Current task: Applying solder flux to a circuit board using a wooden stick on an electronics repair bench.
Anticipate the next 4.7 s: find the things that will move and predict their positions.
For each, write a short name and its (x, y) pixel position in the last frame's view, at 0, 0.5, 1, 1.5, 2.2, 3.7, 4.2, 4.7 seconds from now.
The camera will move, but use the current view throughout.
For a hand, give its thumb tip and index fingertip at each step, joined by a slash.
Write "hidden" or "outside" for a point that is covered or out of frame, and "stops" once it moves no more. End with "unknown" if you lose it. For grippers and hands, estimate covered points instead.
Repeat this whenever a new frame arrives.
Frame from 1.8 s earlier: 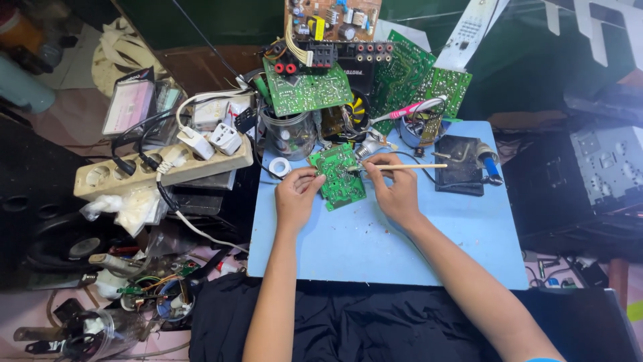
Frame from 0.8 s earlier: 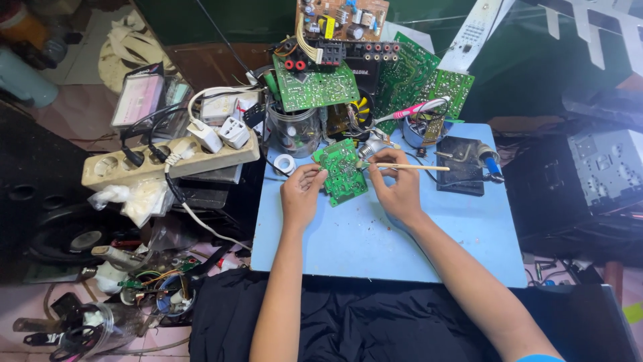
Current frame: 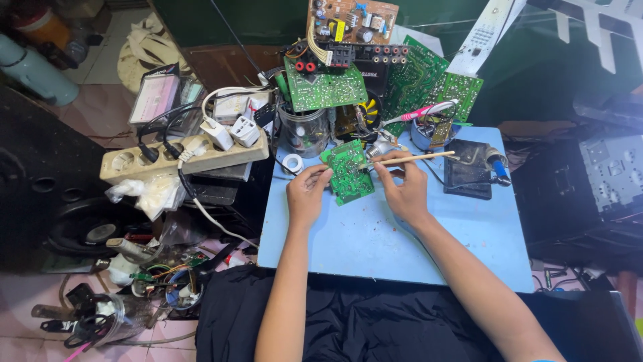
thin wooden-handled flux brush: (409, 159) (411, 160) (408, 169) (408, 169) (403, 162) (396, 187) (405, 167) (401, 174)
right hand: (376, 163)/(384, 160) (380, 163)/(383, 163) (378, 165)/(382, 166) (378, 164)/(383, 163) (377, 167)/(383, 158) (373, 176)/(373, 172) (377, 165)/(381, 161) (370, 174)/(373, 168)

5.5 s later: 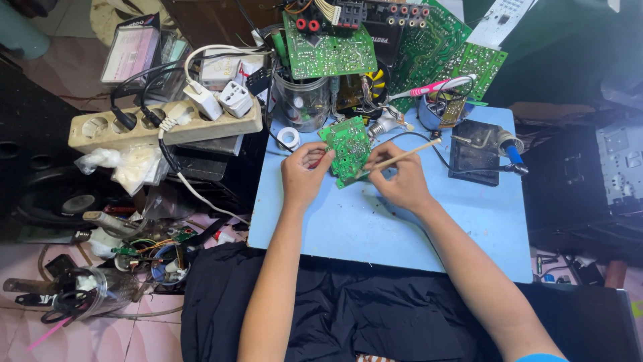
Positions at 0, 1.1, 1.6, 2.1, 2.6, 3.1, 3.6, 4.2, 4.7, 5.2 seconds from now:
thin wooden-handled flux brush: (401, 157) (404, 157) (403, 166) (394, 164) (387, 169) (398, 163) (400, 167) (397, 163) (396, 163) (399, 179)
left hand: (331, 153)/(327, 147) (330, 152)/(326, 146) (332, 152)/(326, 146) (331, 152)/(327, 147) (329, 151)/(324, 145) (332, 152)/(327, 146) (330, 150)/(328, 147) (335, 151)/(329, 145) (187, 75)/(174, 56) (193, 75)/(182, 58)
right hand: (371, 168)/(369, 162) (366, 154)/(374, 147) (369, 155)/(370, 152) (357, 170)/(357, 164) (355, 173)/(349, 169) (360, 165)/(359, 162) (368, 158)/(364, 157) (366, 157)/(365, 152) (364, 158)/(364, 155) (369, 154)/(369, 151)

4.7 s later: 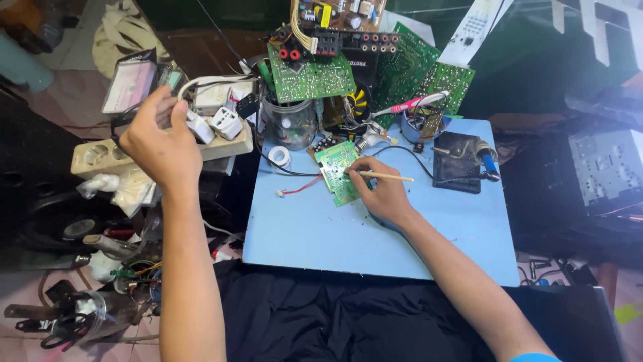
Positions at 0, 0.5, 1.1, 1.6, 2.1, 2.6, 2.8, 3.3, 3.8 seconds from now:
thin wooden-handled flux brush: (380, 175) (384, 190) stops
left hand: (182, 105)/(170, 89) (188, 104)/(177, 90) (182, 110)/(173, 100) (191, 116)/(171, 104) (190, 121)/(172, 107) (193, 118)/(181, 105) (196, 116)/(183, 102) (193, 115)/(178, 102) (206, 132)/(178, 113)

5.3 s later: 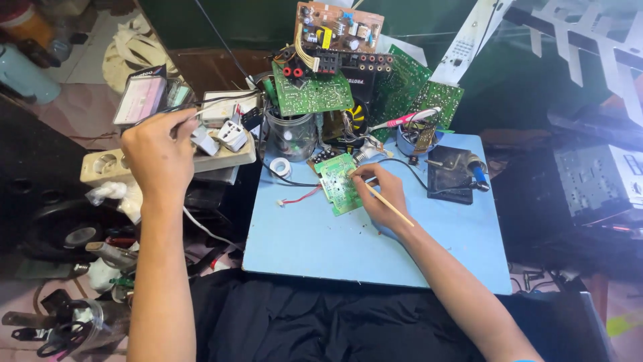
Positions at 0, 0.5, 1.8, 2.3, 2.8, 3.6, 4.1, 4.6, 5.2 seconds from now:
thin wooden-handled flux brush: (383, 200) (385, 202) (387, 202) (389, 201) (389, 201) (389, 202) (413, 162) (392, 160) (388, 167)
left hand: (197, 120)/(195, 113) (224, 106)/(226, 81) (211, 105)/(217, 94) (200, 105)/(201, 97) (199, 112)/(195, 107) (203, 109)/(183, 95) (322, 181)/(317, 172) (321, 194)/(317, 176) (328, 186)/(326, 171)
right hand: (356, 177)/(355, 173) (357, 178)/(356, 174) (360, 176)/(359, 173) (360, 176)/(360, 172) (361, 176)/(361, 171) (361, 174)/(361, 171) (375, 163)/(384, 155) (361, 170)/(367, 164) (362, 167)/(367, 164)

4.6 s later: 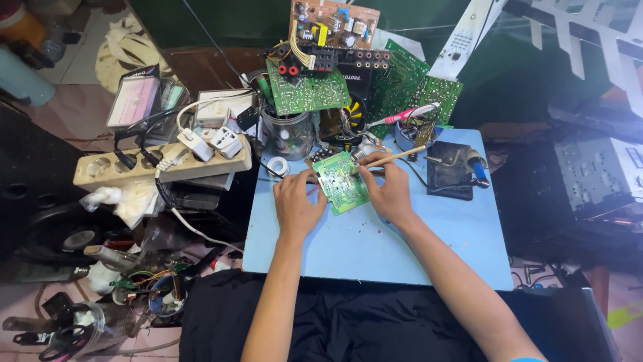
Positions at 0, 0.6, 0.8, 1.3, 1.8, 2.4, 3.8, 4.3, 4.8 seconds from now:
small green circuit board: (341, 182) (344, 179) (344, 179) (336, 170) (337, 170) (334, 169) (335, 170) (335, 170) (340, 179)
thin wooden-handled flux brush: (391, 158) (387, 164) (386, 164) (387, 170) (386, 170) (379, 180) (371, 184) (374, 182) (378, 188)
left hand: (319, 193)/(315, 175) (326, 185)/(324, 169) (326, 179)/(325, 170) (315, 170)/(310, 160) (322, 175)/(314, 162) (320, 175)/(311, 161) (322, 173)/(314, 161) (317, 170)/(315, 164) (325, 176)/(320, 168)
right hand: (359, 168)/(365, 162) (360, 165)/(365, 162) (362, 165)/(365, 163) (359, 167)/(363, 165) (357, 167)/(360, 166) (355, 172)/(353, 172) (341, 181)/(337, 178) (342, 181)/(336, 176) (347, 173)/(340, 169)

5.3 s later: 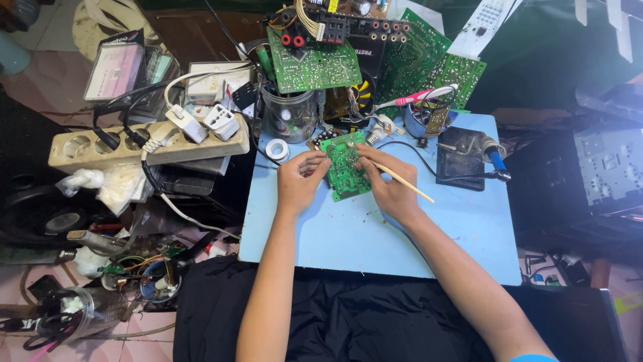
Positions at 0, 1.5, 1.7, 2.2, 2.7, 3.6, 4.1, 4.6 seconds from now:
thin wooden-handled flux brush: (393, 175) (387, 168) (393, 173) (394, 175) (398, 174) (385, 178) (388, 172) (397, 158)
right hand: (365, 157)/(357, 152) (353, 168)/(347, 167) (356, 163)/(350, 161) (362, 159)/(354, 158) (369, 155)/(361, 153) (346, 171)/(343, 171) (354, 168)/(349, 167) (363, 159)/(359, 163)

